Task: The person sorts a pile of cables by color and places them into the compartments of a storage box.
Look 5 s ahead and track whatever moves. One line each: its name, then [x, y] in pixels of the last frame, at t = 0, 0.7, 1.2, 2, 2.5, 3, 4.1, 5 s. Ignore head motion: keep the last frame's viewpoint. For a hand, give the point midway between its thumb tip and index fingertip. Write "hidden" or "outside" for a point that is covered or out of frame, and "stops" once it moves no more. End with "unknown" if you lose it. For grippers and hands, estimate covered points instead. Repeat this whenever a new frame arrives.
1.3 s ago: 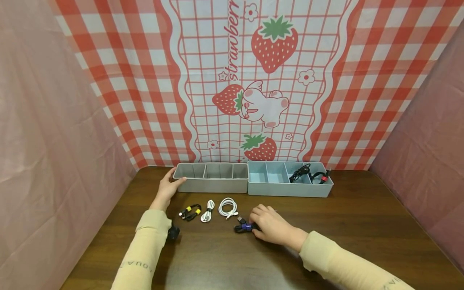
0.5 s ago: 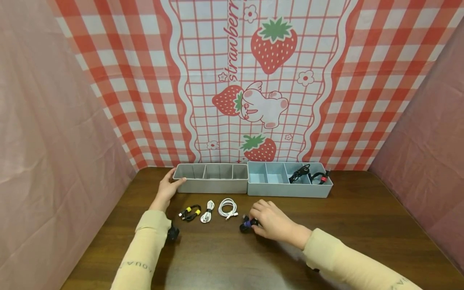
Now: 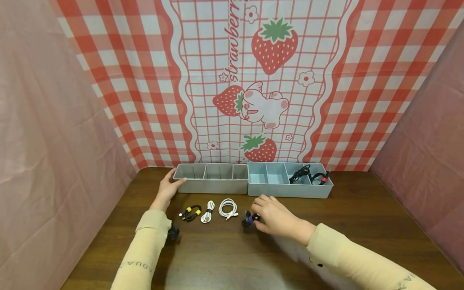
black cable with purple tie: [250, 220] [255, 213] [259, 206] [266, 194] [271, 186] [276, 178] [276, 167] [281, 166]
right hand: [257, 217] [262, 211] [266, 204] [273, 193] [278, 186] [282, 178] [283, 168] [289, 166]

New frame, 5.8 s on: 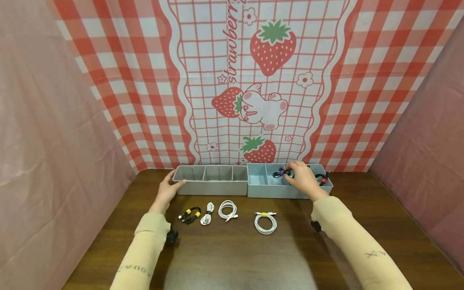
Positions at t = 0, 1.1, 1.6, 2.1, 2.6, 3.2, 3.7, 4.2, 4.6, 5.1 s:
black cable with purple tie: [282, 172] [279, 177] [277, 177] [280, 177] [279, 178] [277, 181] stops
right hand: [288, 173] [284, 175] [282, 176] [284, 174] [284, 174] [284, 171] [280, 166] [275, 163] [268, 163] [255, 164]

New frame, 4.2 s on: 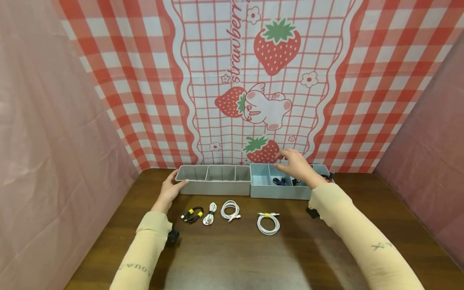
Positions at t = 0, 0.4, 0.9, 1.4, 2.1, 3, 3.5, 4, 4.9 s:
right hand: [278, 163] [272, 163] [258, 165] [244, 170] [225, 183] [212, 196] [208, 206] [205, 210] [204, 213]

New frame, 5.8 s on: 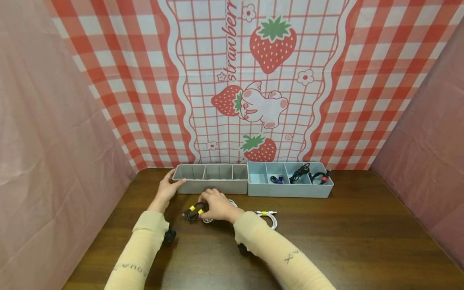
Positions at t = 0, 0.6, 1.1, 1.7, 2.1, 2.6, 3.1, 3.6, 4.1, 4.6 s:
black cable with yellow ties: [195, 212] [199, 206] [202, 202] [206, 196] [210, 189] [215, 180] [222, 168] [233, 160] [245, 154] [255, 152]
right hand: [204, 209] [208, 203] [211, 199] [214, 194] [218, 187] [224, 176] [231, 166] [241, 158] [253, 152] [262, 151]

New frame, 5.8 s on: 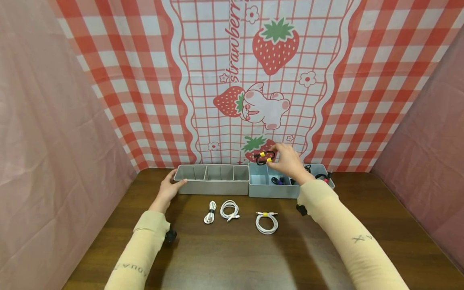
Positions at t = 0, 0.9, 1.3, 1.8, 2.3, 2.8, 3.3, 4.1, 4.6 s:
black cable with yellow ties: [265, 158] [265, 166] [263, 171] [263, 175] [264, 176] stops
right hand: [273, 157] [272, 165] [270, 170] [270, 173] [270, 173] [269, 173] [269, 172] [269, 171] [276, 165]

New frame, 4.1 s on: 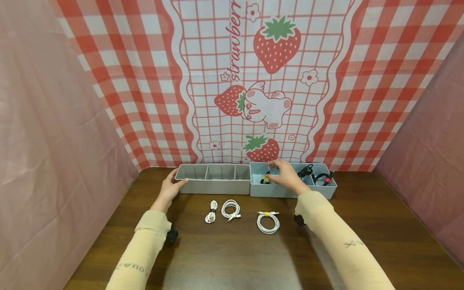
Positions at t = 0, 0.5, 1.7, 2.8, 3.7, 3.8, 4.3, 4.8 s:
right hand: [270, 170] [277, 165] [328, 161] [339, 181] [333, 180] stops

